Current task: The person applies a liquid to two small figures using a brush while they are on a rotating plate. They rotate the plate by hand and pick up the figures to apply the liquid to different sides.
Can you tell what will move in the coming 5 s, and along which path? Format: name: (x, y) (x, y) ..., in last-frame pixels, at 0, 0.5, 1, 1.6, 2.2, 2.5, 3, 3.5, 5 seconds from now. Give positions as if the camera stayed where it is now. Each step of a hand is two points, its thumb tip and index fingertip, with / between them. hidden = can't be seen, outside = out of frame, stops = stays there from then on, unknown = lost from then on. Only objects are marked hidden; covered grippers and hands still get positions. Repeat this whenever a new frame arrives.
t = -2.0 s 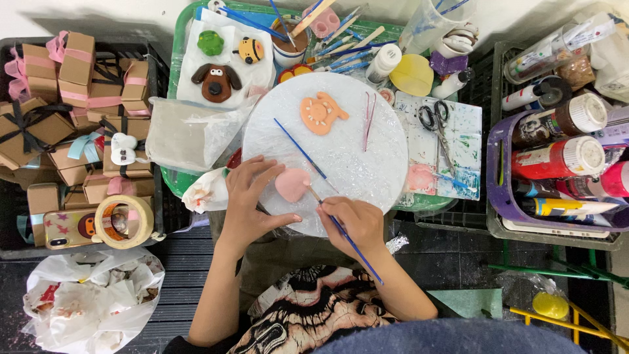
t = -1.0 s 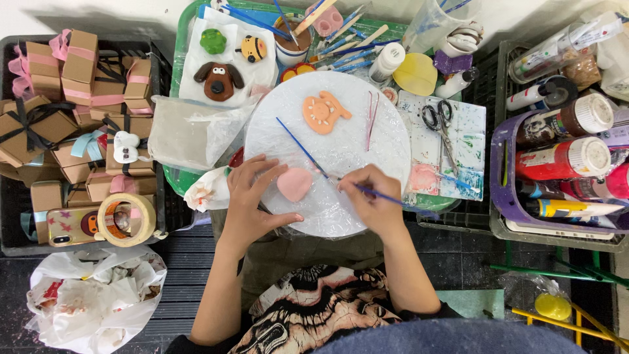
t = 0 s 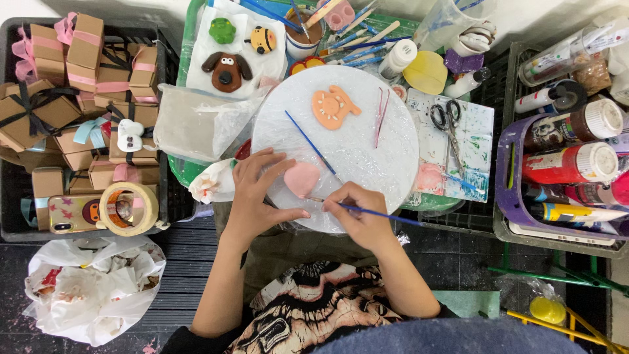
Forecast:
blue-handled paintbrush: (364, 210) (366, 210) (369, 193) (356, 191) (381, 182) (379, 189) (385, 181) (373, 208) (299, 164)
right hand: (332, 204)/(334, 204) (333, 203)/(335, 203) (330, 185)/(333, 185) (318, 191)/(326, 191) (342, 178)/(345, 179) (338, 184)/(341, 186) (351, 173)/(356, 175) (334, 202)/(339, 197) (285, 195)/(290, 183)

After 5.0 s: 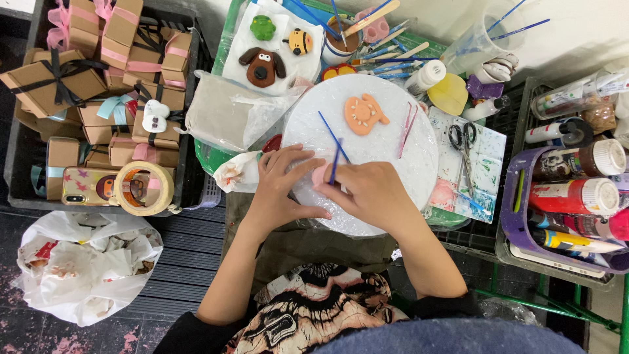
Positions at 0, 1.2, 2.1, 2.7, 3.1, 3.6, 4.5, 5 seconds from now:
blue-handled paintbrush: (335, 162) (365, 168) (411, 148) (397, 135) (395, 131) (392, 134) (413, 161) (418, 169)
pink clay figure: (322, 178) (327, 179) (328, 179) (328, 178) (330, 180) (331, 181) (334, 182) (337, 182)
left hand: (330, 220)/(321, 164) (329, 219)/(321, 164) (330, 220)/(299, 144) (330, 220)/(299, 148) (330, 221)/(302, 150) (331, 219)/(302, 150) (332, 220)/(303, 151) (334, 220)/(308, 155)
right hand: (318, 190)/(324, 179) (332, 188)/(339, 184) (361, 148)/(362, 151) (369, 138)/(361, 149) (365, 139)/(357, 152) (363, 139)/(356, 150) (385, 158)/(375, 166) (392, 167)/(382, 174)

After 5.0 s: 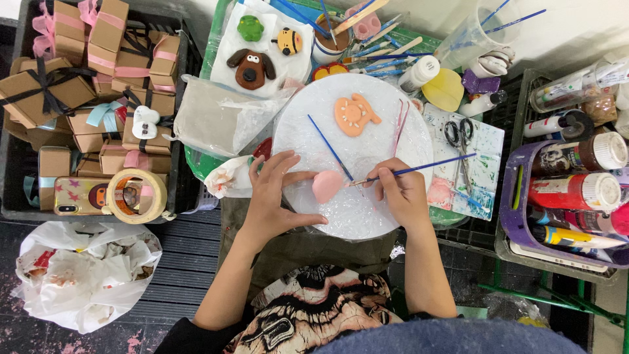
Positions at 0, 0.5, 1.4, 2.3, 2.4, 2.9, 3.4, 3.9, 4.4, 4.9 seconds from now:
blue-handled paintbrush: (411, 170) (388, 185) (417, 170) (442, 215) (444, 216) (445, 226) (434, 231) (437, 272) (410, 260) (429, 275)
pink clay figure: (327, 186) (329, 187) (332, 187) (350, 196) (351, 197) (349, 210) (390, 198) stops
left hand: (326, 224)/(296, 160) (328, 223)/(301, 163) (330, 225)/(304, 168) (358, 231)/(352, 185) (359, 233)/(355, 190) (355, 248)/(352, 210) (333, 245)/(321, 198) (345, 232)/(347, 211) (359, 228)/(358, 216) (358, 223)/(355, 215)
right hand: (384, 168)/(374, 175) (343, 183)/(345, 183) (384, 165)/(378, 169) (429, 205)/(414, 209) (429, 206)/(415, 210) (428, 215)/(415, 218) (405, 223)/(401, 225) (415, 251)/(417, 248) (388, 224)/(397, 225) (407, 237)/(415, 239)

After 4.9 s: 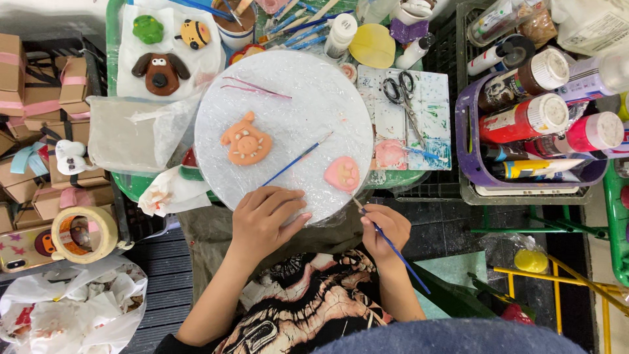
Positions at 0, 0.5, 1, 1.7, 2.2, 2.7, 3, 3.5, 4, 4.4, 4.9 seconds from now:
blue-handled paintbrush: (390, 245) (379, 238) (377, 239) (385, 241) (402, 233) (402, 230) (406, 226) (413, 216) (401, 225) (364, 251) (359, 266)
left hand: (306, 212)/(299, 204) (307, 212)/(296, 205) (305, 211)/(296, 204) (306, 212)/(296, 205) (306, 212)/(295, 206) (305, 212)/(295, 206) (305, 212)/(295, 206) (304, 212)/(294, 206) (271, 208)/(261, 199) (270, 200)/(258, 197) (270, 201)/(258, 197)
right hand: (362, 212)/(371, 213) (350, 209)/(358, 210) (348, 212)/(356, 213) (356, 213)/(363, 214) (380, 206)/(381, 207) (376, 206)/(374, 206) (380, 209)/(380, 208) (390, 200)/(389, 199) (381, 207)/(380, 204) (342, 222)/(343, 219) (335, 238)/(336, 235)

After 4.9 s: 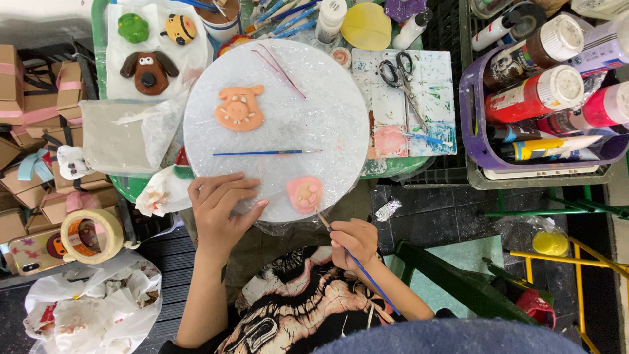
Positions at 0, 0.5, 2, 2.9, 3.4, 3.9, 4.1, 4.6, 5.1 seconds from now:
blue-handled paintbrush: (358, 263) (387, 225) (392, 233) (415, 211) (359, 197) (333, 198) (338, 212) (341, 183) (311, 139)
left hand: (264, 199)/(250, 196) (264, 200)/(250, 198) (278, 206)/(260, 204) (257, 199)/(247, 196) (271, 230)/(226, 179) (268, 232)/(218, 171) stops
right hand: (333, 234)/(334, 231) (357, 211)/(350, 211) (369, 217)/(361, 216) (401, 200)/(394, 196) (327, 189)/(330, 186) (303, 189)/(301, 188) (309, 199)/(307, 200) (317, 185)/(315, 188) (285, 140)/(284, 147)

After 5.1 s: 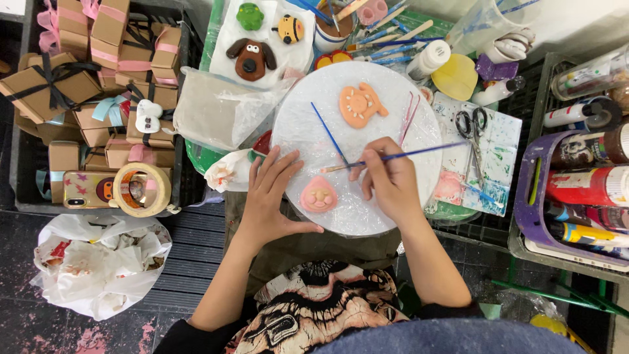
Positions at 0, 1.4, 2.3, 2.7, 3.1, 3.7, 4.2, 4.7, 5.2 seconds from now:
blue-handled paintbrush: (393, 157) (365, 151) (381, 140) (419, 197) (396, 177) (464, 253) (502, 215) (492, 225) (486, 253)
right hand: (370, 152)/(364, 157) (341, 151)/(338, 165) (363, 139)/(358, 156) (400, 189)/(389, 194) (378, 175)/(368, 185) (451, 228)/(447, 225) (501, 203)/(488, 205) (484, 206)/(475, 203) (476, 226)/(461, 221)

